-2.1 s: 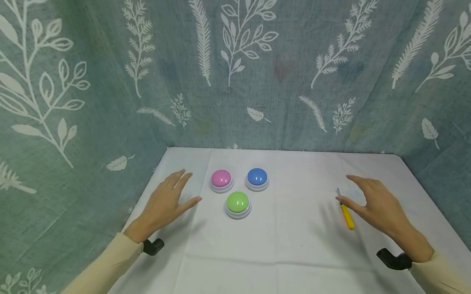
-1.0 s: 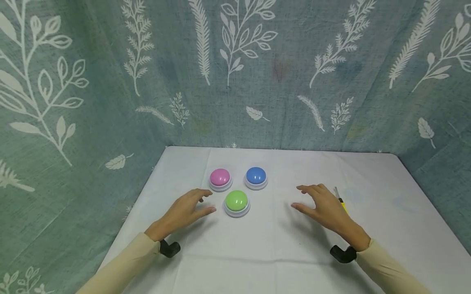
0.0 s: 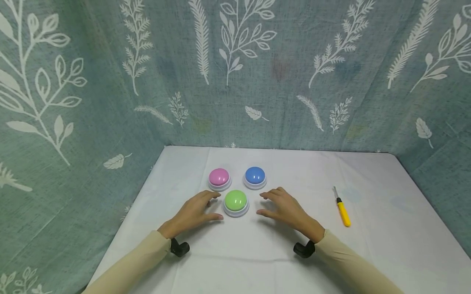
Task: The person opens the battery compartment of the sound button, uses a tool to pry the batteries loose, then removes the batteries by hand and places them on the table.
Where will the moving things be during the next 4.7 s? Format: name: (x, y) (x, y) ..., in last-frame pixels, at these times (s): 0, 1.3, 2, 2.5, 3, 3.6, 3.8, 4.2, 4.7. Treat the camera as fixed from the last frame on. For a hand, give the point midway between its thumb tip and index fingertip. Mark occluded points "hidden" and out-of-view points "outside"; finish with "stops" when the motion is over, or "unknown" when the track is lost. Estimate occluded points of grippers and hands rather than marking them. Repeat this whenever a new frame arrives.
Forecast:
green sound button with white base: (235, 203) (236, 202) (239, 200) (244, 198) (248, 195) (250, 197) (251, 198) (252, 199) (255, 200)
left hand: (213, 205) (222, 203) (224, 200) (229, 195) (232, 192) (233, 190) stops
right hand: (250, 204) (234, 203) (236, 200) (242, 197) (248, 193) (250, 196) (251, 196) (253, 196) (256, 198)

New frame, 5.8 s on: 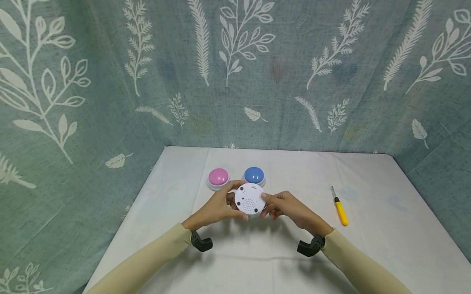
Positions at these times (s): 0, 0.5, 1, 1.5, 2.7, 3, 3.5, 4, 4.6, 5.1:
right hand: (252, 202) (253, 203) (250, 200) (251, 199) (251, 192) (251, 195) (253, 196) (252, 192) (253, 196) (250, 199)

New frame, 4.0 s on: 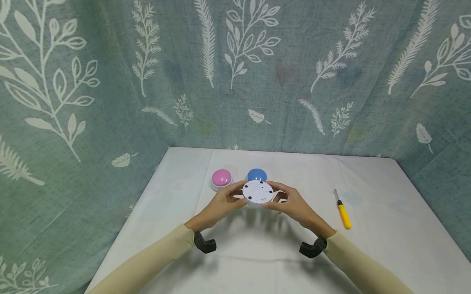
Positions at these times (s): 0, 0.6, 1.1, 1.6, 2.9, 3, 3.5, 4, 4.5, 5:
right hand: (256, 193) (256, 197) (254, 200) (251, 206) stops

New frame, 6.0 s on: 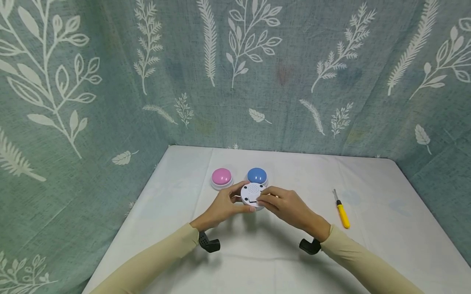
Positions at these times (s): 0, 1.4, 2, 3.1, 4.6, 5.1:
white plastic battery cover: (254, 198) (254, 197) (262, 195) (304, 194) hidden hidden
right hand: (251, 203) (251, 203) (258, 196) (301, 196) (282, 200) (267, 203)

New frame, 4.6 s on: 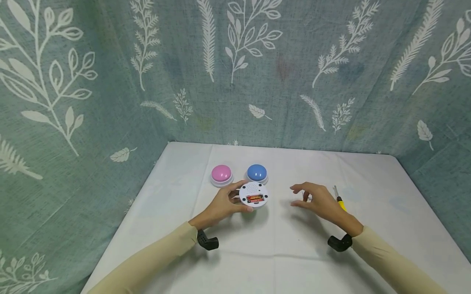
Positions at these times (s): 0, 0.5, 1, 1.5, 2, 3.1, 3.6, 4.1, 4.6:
green sound button with white base: (253, 195) (256, 198) (258, 201) (259, 204) (258, 207) stops
left hand: (241, 195) (244, 197) (245, 200) (246, 202) (246, 205) stops
right hand: (282, 197) (267, 200) (259, 203) (259, 204) (257, 207) (261, 208) (288, 201) (316, 199) (330, 203)

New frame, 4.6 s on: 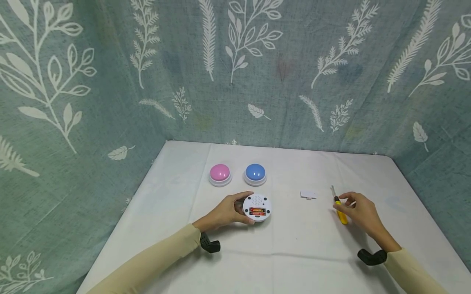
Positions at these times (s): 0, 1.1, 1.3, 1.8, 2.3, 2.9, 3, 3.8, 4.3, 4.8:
yellow-handled screwdriver: (339, 207) (340, 199) (335, 198) (318, 198) (303, 204) (292, 205) (291, 205) (279, 204) (279, 201) (286, 204)
right hand: (328, 203) (331, 201) (325, 199) (309, 201) (295, 205) (284, 207) (282, 207) (272, 206) (270, 203) (277, 205)

